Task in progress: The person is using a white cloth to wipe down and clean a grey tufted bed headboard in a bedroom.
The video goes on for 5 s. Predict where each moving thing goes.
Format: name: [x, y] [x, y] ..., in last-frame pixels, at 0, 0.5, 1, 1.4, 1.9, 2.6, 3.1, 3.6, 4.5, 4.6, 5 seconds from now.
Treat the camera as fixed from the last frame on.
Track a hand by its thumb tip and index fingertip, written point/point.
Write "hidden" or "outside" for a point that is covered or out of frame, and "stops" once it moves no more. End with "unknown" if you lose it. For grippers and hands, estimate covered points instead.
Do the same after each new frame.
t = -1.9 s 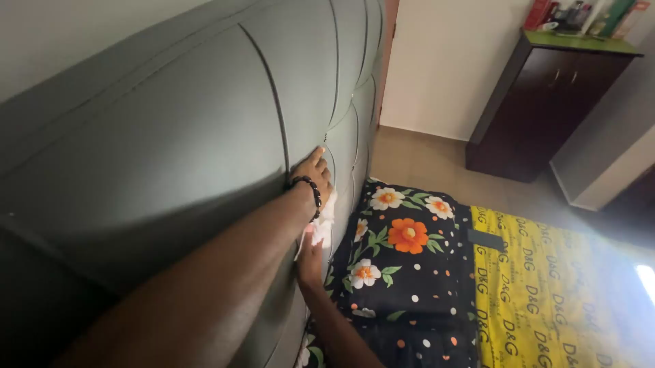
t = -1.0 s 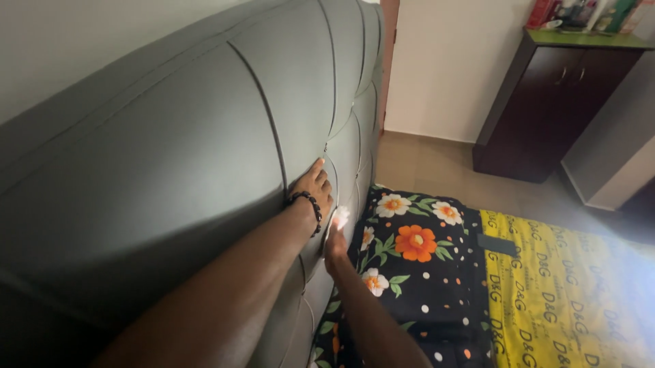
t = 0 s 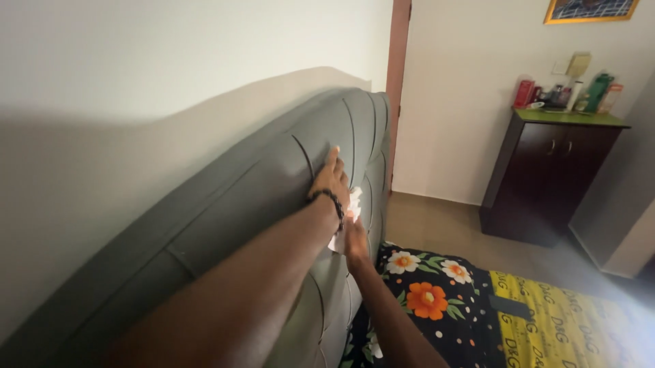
white cloth: [352, 208] [354, 141] [328, 97] [339, 93] [321, 103] [322, 109] [318, 114] [339, 136] [315, 138] [311, 134] [331, 107]
left hand: [335, 209]/[342, 187] [328, 155]/[327, 107] [320, 147]/[314, 86] [352, 137]/[314, 79] [340, 94]/[321, 90] [329, 123]/[288, 83] [323, 156]/[285, 102] [325, 144]/[282, 103] [327, 137]/[280, 98] [326, 134]/[281, 99] [321, 123]/[274, 93]
right hand: [351, 215]/[347, 213] [345, 158]/[355, 143] [326, 99]/[331, 94] [319, 93]/[322, 98] [301, 108]/[305, 96] [296, 120]/[301, 110] [310, 127]/[320, 103] [332, 135]/[330, 141] [290, 160]/[308, 134] [288, 160]/[302, 130] [315, 117]/[317, 118]

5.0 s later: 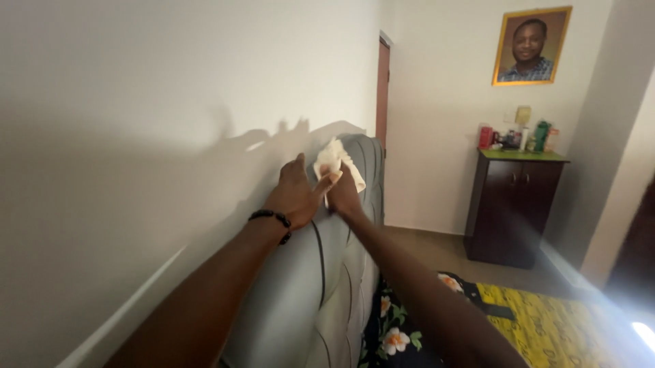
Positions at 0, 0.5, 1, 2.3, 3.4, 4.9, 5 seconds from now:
white cloth: [336, 163] [336, 162] [325, 194] [343, 256] [335, 198] [325, 167] [328, 161]
left hand: [335, 176]/[296, 156] [339, 176]/[300, 155] [342, 185]/[299, 153] [337, 204]/[307, 175] [322, 226]/[294, 187] [326, 226]/[298, 182] [323, 230]/[300, 183]
right hand: [324, 171]/[325, 171] [328, 169]/[327, 172] [313, 216]/[318, 187] [340, 255]/[341, 264] [321, 208]/[331, 194] [311, 165]/[325, 154] [317, 156]/[319, 156]

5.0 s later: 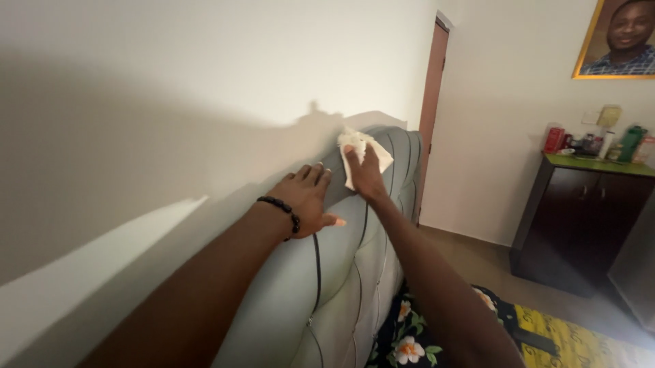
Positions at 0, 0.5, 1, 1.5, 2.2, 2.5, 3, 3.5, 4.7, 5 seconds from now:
white cloth: [361, 150] [383, 142] [363, 150] [365, 149] [380, 136] [376, 143] [347, 169] [323, 183] [311, 199] [298, 233]
left hand: [342, 222]/[325, 170] [343, 222]/[330, 173] [344, 220]/[325, 161] [342, 222]/[327, 168] [345, 217]/[337, 164] [344, 215]/[337, 159] [361, 199]/[330, 142] [321, 201]/[291, 164] [300, 210]/[274, 176] [300, 208]/[276, 178]
right hand: [348, 144]/[353, 144] [374, 136]/[389, 139] [353, 146]/[357, 144] [349, 142]/[368, 136] [367, 130]/[367, 133] [362, 135]/[380, 132] [356, 187]/[332, 152] [303, 201]/[303, 180] [290, 203]/[293, 195] [272, 246]/[289, 207]

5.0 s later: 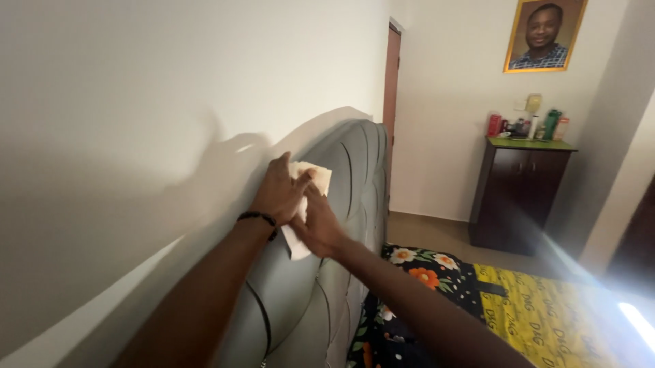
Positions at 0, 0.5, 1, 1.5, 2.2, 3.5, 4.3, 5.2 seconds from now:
white cloth: [308, 194] [304, 208] [323, 199] [318, 206] [329, 195] [223, 307] [199, 318] [257, 303]
left hand: [311, 171]/[283, 153] [309, 163]/[285, 155] [307, 169]/[288, 161] [320, 199]/[292, 184] [336, 219]/[299, 187] [174, 303]/[146, 315] [127, 320]/[122, 349] [216, 351]/[160, 329]
right hand: [290, 206]/[298, 175] [286, 222]/[299, 187] [305, 212]/[316, 181] [301, 227]/[298, 203] [308, 207]/[311, 185] [218, 346]/[198, 297] [173, 365]/[169, 310] [250, 365]/[257, 298]

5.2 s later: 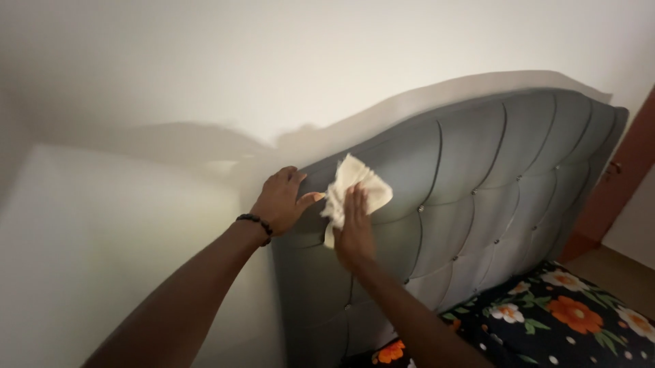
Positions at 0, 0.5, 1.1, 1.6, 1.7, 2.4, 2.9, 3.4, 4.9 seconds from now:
white cloth: [354, 191] [349, 174] [372, 158] [410, 150] [408, 170] [388, 184] [379, 204] [352, 229] [389, 241]
left hand: [318, 196]/[301, 174] [328, 201]/[312, 169] [342, 202]/[329, 163] [342, 210]/[338, 164] [340, 215]/[339, 165] [338, 221]/[344, 165] [338, 223]/[345, 168] [341, 225]/[347, 170] [349, 257]/[368, 235]
right hand: [335, 225]/[354, 187] [335, 206]/[342, 169] [358, 183]/[361, 152] [392, 161]/[410, 142] [398, 177]/[416, 160] [392, 205]/[382, 178] [375, 213]/[375, 190] [353, 249]/[353, 223] [383, 247]/[394, 229]

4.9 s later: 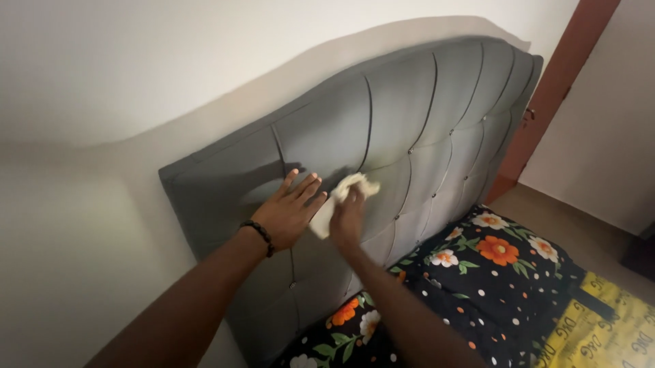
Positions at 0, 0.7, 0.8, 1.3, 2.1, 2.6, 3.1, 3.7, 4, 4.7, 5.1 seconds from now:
white cloth: [344, 196] [314, 213] [305, 220] [317, 215] [359, 242] [361, 247] [367, 239] [344, 253] [338, 233] [357, 222] [365, 215]
left hand: [303, 216]/[322, 191] [287, 216]/[308, 191] [292, 223]/[306, 196] [280, 223]/[307, 199] [306, 251]/[327, 229] [303, 259]/[329, 235] [314, 250]/[338, 227] [314, 247]/[329, 218] [308, 243]/[321, 216] [301, 250]/[323, 222] [328, 249]/[344, 222]
right hand: [338, 203]/[348, 184] [303, 226]/[309, 210] [298, 241]/[301, 223] [308, 228]/[313, 210] [347, 246]/[361, 234] [349, 253]/[365, 237] [352, 247]/[367, 233] [333, 259]/[346, 247] [329, 241]/[344, 223] [328, 245]/[335, 224] [346, 236]/[354, 215]

